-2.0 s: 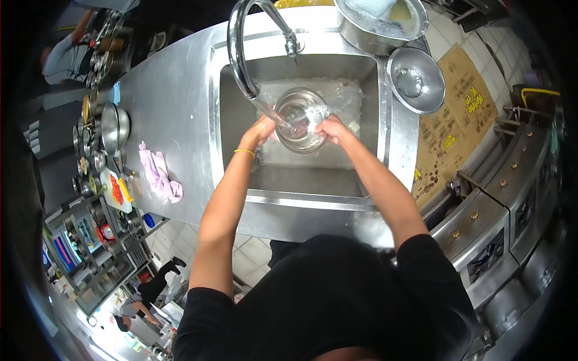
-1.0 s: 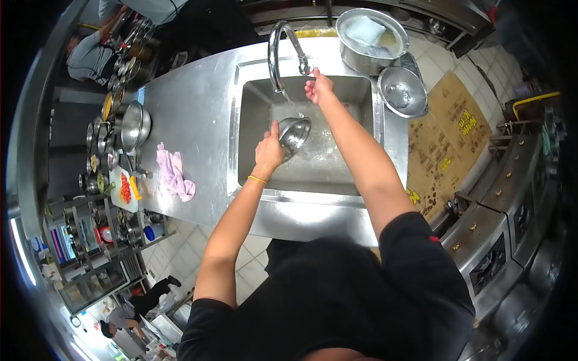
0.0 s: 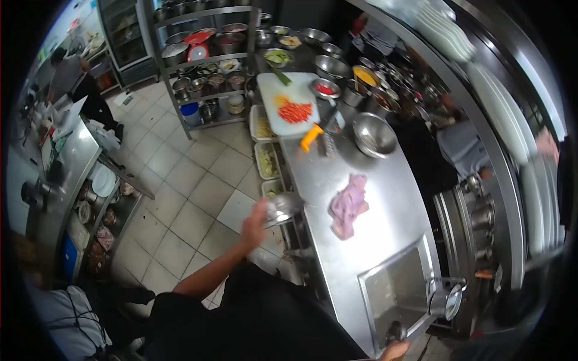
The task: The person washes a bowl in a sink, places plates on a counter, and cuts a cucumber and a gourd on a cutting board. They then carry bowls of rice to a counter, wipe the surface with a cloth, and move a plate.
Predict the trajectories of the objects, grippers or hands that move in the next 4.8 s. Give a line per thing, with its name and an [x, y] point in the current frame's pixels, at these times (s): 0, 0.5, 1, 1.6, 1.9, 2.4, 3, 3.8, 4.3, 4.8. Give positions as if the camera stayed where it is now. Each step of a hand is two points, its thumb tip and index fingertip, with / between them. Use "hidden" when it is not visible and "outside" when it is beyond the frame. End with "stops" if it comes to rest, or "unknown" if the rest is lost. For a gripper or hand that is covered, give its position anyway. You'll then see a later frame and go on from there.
steel mixing bowl: [282, 208] [199, 154] [177, 91] [230, 34] hidden hidden hidden hidden hidden hidden
shallow steel bowl: [395, 334] [360, 121] [274, 17] [274, 37] [268, 40] stops
white oval plate: hidden hidden hidden hidden hidden [508, 103] [508, 103] [510, 101] [488, 19] [365, 150]
salmon pink cloth: [545, 143] [545, 143] [545, 143] [545, 143] [545, 143] [545, 143] [545, 143] [545, 143] [544, 111] [541, 140]
left hand: [263, 220]/[264, 197] [186, 162]/[188, 161] [170, 96]/[168, 95] [220, 34]/[222, 34] [243, 37]/[249, 36] [235, 43]/[235, 46] [252, 114]/[248, 123] [492, 73]/[501, 64] outside [350, 126]/[361, 125]
right hand: [397, 339]/[404, 338] [366, 137]/[368, 133] [282, 17]/[287, 19] [282, 41]/[288, 39] [283, 35]/[288, 30] [208, 172]/[205, 175] [242, 228]/[243, 226] unknown

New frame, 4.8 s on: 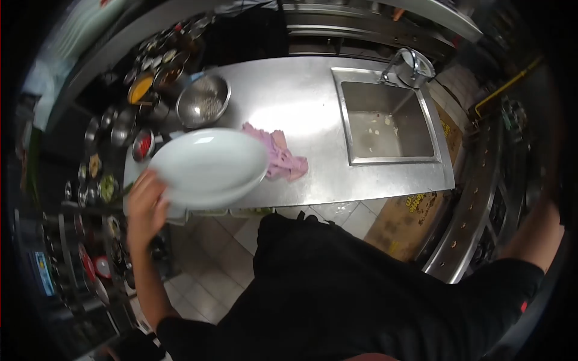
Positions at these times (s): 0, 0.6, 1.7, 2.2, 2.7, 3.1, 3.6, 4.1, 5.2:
white oval plate: [208, 168] [257, 84] [240, 86] stops
orange-handled knife: [178, 164] [178, 164] [178, 164] [178, 164] [178, 164] [175, 161] [173, 186] [124, 200] [123, 200]
left hand: [178, 185]/[177, 174] [252, 96]/[255, 93] [148, 272]/[143, 269] unknown

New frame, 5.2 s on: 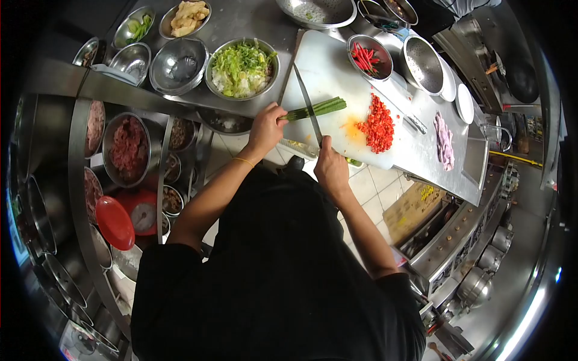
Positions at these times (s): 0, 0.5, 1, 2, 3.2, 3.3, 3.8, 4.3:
orange-handled knife: [311, 113] [310, 111] [350, 123] [440, 234] [485, 219] [486, 214] [459, 205] [437, 198]
green ridged gourd: [318, 109] [322, 111] [329, 113] stops
green gourd stem end: hidden hidden [290, 116] [478, 213] hidden hidden hidden hidden
left hand: [285, 118]/[284, 113] [283, 118]/[285, 113] [290, 121]/[294, 114] [479, 218]/[476, 211] [487, 183]/[488, 182] [475, 196]/[476, 193] [443, 229]/[445, 225] [389, 205]/[392, 196]
right hand: [322, 148]/[325, 141] [321, 148]/[323, 134] [349, 158]/[353, 146] [428, 244]/[429, 243] [478, 228]/[477, 226] [479, 223]/[478, 221] [460, 215]/[461, 209] [441, 212]/[441, 207]

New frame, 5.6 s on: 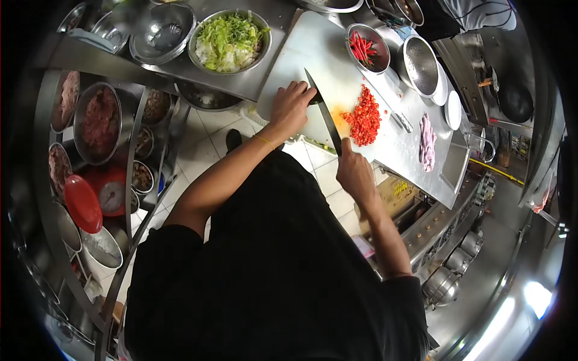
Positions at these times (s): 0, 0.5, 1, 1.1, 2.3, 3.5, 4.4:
orange-handled knife: [328, 119] [351, 86] [359, 113] [354, 111] [342, 125] [313, 87] [330, 99]
green ridged gourd: [312, 97] [314, 98] [307, 105] [307, 105] [316, 92] [306, 87] [316, 90]
left hand: [303, 102]/[312, 93] [317, 99]/[326, 80] [290, 46]/[297, 49] [281, 51]/[286, 55] [306, 96]/[321, 80] [300, 91]/[309, 71] [306, 95]/[321, 80]
right hand: [343, 155]/[345, 143] [357, 125]/[363, 114] [362, 141]/[367, 125] [358, 143]/[362, 127] [362, 172]/[361, 159] [326, 121]/[329, 112] [350, 146]/[350, 134]

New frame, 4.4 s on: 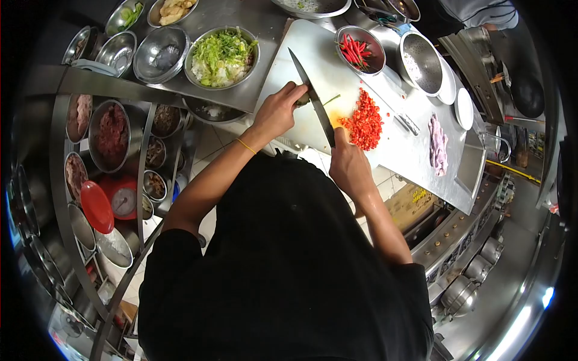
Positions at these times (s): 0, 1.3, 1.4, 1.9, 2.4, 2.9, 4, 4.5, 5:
orange-handled knife: [317, 105] [298, 103] [296, 105] [299, 108] [296, 114] [293, 111] [302, 111] [297, 103] [296, 106]
green ridged gourd: [303, 97] [286, 94] [285, 94] [278, 97] [280, 98] [279, 98] [290, 102] [288, 108] [288, 108]
left hand: [294, 103]/[307, 87] [278, 86]/[280, 67] [276, 86]/[278, 68] [276, 92]/[269, 79] [274, 91]/[269, 78] [272, 90]/[269, 77] [281, 95]/[285, 94] [270, 100]/[280, 97] [270, 100]/[279, 100]
right hand: [340, 151]/[339, 139] [315, 137]/[315, 123] [315, 140]/[315, 124] [320, 147]/[318, 130] [320, 151]/[317, 137] [315, 148]/[313, 134] [320, 150]/[319, 136] [312, 136]/[315, 124] [315, 140]/[315, 127]

